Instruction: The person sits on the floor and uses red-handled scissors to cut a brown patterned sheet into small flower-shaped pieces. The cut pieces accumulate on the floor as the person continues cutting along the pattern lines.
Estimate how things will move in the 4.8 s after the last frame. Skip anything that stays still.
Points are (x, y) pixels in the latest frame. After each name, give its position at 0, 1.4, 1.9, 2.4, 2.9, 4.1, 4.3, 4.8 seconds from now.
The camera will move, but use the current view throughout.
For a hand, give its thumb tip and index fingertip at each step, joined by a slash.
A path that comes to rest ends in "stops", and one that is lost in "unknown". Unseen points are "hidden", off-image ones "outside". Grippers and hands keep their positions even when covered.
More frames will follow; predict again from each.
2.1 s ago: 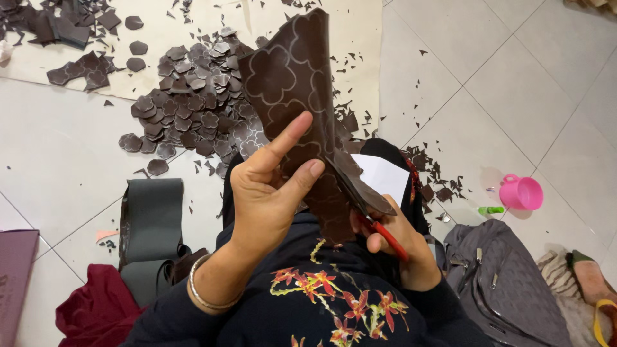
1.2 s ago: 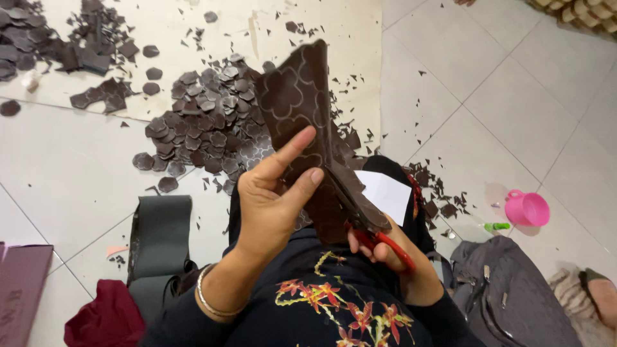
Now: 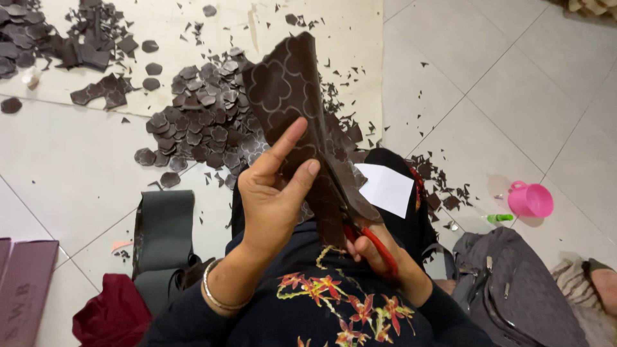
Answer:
red-handled scissors: (351, 222) (344, 223) (339, 219) (337, 217) (339, 216) (331, 218) (331, 220) (336, 223)
brown patterned sheet: (301, 125) (298, 126) (298, 125) (301, 127) (302, 129) (294, 139) stops
left hand: (314, 166)/(301, 123) (312, 167)/(298, 131) (310, 168)/(297, 131) (309, 171)/(294, 131) (310, 173)/(289, 129) (293, 164)/(287, 128) (292, 166)/(286, 130) (298, 171)/(292, 134)
right hand: (366, 244)/(325, 216) (363, 245)/(339, 244) (360, 242)/(335, 242) (360, 240)/(335, 242) (354, 241)/(336, 242) (332, 252)/(324, 232) (339, 254)/(324, 235) (346, 253)/(329, 240)

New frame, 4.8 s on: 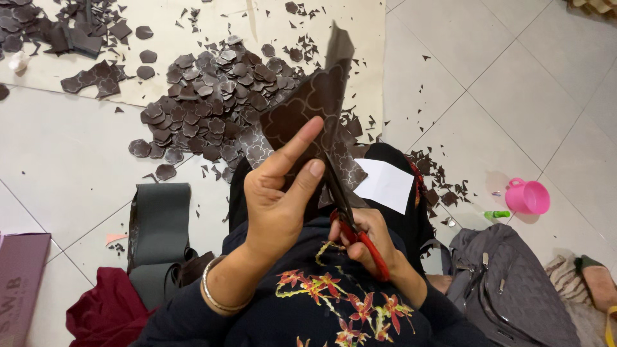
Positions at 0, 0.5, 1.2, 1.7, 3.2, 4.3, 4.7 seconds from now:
brown patterned sheet: (316, 133) (318, 135) (325, 143) (323, 140) (320, 133) (323, 144) (320, 141)
left hand: (318, 165)/(314, 123) (324, 169)/(309, 122) (327, 174)/(309, 125) (327, 172)/(301, 115) (328, 168)/(312, 123) (320, 164)/(315, 131) (322, 164)/(311, 129)
right hand: (361, 256)/(338, 240) (363, 256)/(352, 241) (368, 251)/(343, 237) (362, 242)/(348, 240) (365, 244)/(342, 238) (366, 247)/(342, 241) (369, 245)/(342, 245)

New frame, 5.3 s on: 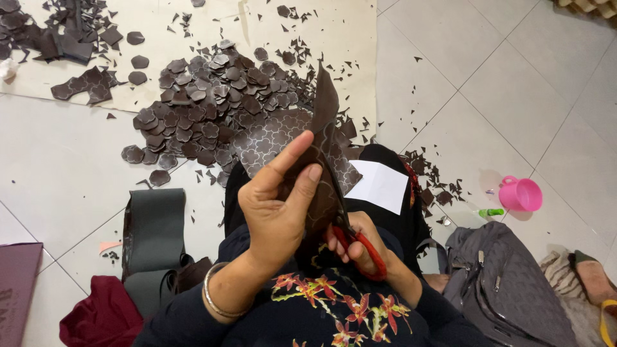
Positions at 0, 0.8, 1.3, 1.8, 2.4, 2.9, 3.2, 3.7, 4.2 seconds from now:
red-handled scissors: (345, 224) (348, 222) (341, 207) (328, 178) (330, 164) (368, 165) (374, 178) (442, 171) (476, 168)
brown patterned sheet: (310, 148) (315, 145) (323, 146) (327, 161) (320, 169) stops
brown patterned strip: hidden hidden hidden (302, 191) (301, 183) (300, 146) (295, 157) (308, 151) (326, 153)
left hand: (317, 172)/(305, 136) (322, 170)/(308, 131) (316, 154)/(294, 108) (309, 141)/(284, 94) (299, 133)/(278, 97) (282, 119)/(285, 98) (260, 115)/(258, 94) (230, 118)/(221, 99) (238, 139)/(230, 118)
right hand: (361, 251)/(337, 248) (362, 244)/(343, 247) (356, 218)/(339, 235) (339, 180)/(324, 210) (337, 169)/(327, 197) (331, 187)/(346, 177) (336, 201)/(350, 195) (388, 184)/(406, 179) (417, 167)/(437, 165)

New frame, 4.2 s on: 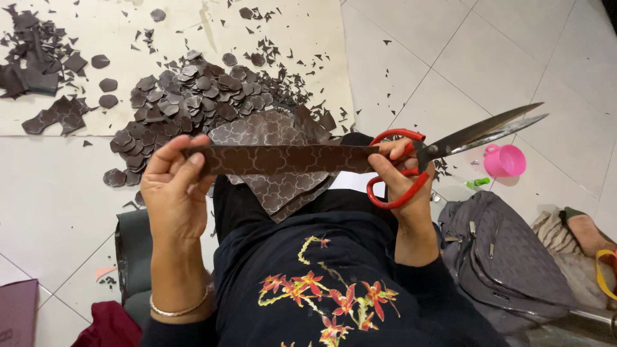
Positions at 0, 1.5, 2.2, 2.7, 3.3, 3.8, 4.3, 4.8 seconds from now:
red-handled scissors: (428, 152) (361, 190) (319, 218) (317, 219) (314, 217) (315, 213) stops
brown patterned strip: (285, 159) (295, 177) (260, 160) (279, 165) (286, 169) stops
left hand: (197, 158)/(186, 139) (271, 193)/(289, 163) (240, 179)/(245, 146) (273, 186)/(267, 151) (284, 192)/(263, 150) (283, 190)/(258, 147) stops
right hand: (375, 159)/(393, 154) (322, 215)/(328, 197) (314, 254)/(315, 229) (314, 252)/(305, 226) (317, 249)/(300, 219) (322, 245)/(308, 227) (327, 244)/(320, 234) (329, 243)/(327, 234)

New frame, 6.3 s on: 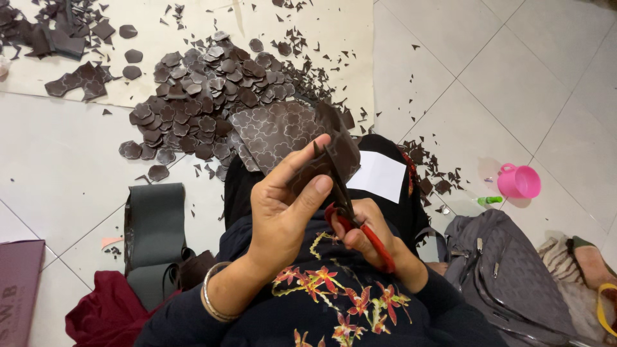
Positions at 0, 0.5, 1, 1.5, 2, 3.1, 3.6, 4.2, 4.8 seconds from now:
red-handled scissors: (347, 210) (344, 205) (349, 204) (351, 204) (348, 209) (344, 214) (361, 223) (372, 206) (345, 211)
brown patterned strip: (337, 149) (347, 147) (353, 153) (356, 154) (353, 156) (357, 144) (341, 138) hidden hidden
small brown patterned piece: hidden hidden hidden hidden hidden (302, 157) (288, 166) (296, 160) (306, 174)
left hand: (325, 181)/(323, 142) (312, 171)/(323, 138) (312, 171)/(329, 142) (311, 166)/(335, 143) (306, 164)/(328, 152) (317, 157)/(330, 149) (301, 165)/(306, 164) (305, 170)/(306, 152) (314, 179)/(312, 175)
right hand: (356, 239)/(347, 238) (353, 237)/(344, 236) (359, 237)/(355, 239) (361, 235)/(362, 238) (362, 232)/(359, 240) (363, 231)/(343, 248) (372, 243)/(369, 256) (378, 237)/(355, 220) (348, 242)/(329, 214)

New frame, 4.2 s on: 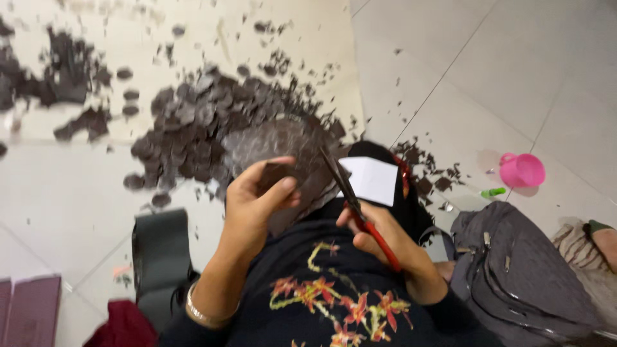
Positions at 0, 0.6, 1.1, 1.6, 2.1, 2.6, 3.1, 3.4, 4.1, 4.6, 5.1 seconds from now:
red-handled scissors: (357, 212) (330, 219) (328, 223) (330, 225) (331, 222) (335, 224) (339, 221) (340, 215) (334, 222) stops
small brown patterned piece: (278, 175) (287, 188) (285, 191) (289, 194) (293, 194) (295, 195) (299, 195) (295, 195) (298, 199) stops
left hand: (286, 184)/(287, 167) (295, 192)/(293, 189) (294, 198)/(292, 195) (295, 200)/(292, 198) (300, 199)/(297, 198) (302, 199)/(298, 200) (305, 199)/(302, 197) (300, 201)/(300, 202) (305, 204)/(296, 214) (306, 203)/(301, 213) (307, 207)/(297, 217)
right hand: (362, 242)/(344, 227) (331, 250)/(318, 224) (333, 251)/(319, 234) (341, 249)/(318, 238) (344, 248)/(319, 239) (349, 249)/(332, 244) (351, 244)/(340, 245) (350, 247)/(327, 218) (344, 251)/(325, 231) (346, 250)/(333, 237) (353, 251)/(345, 240)

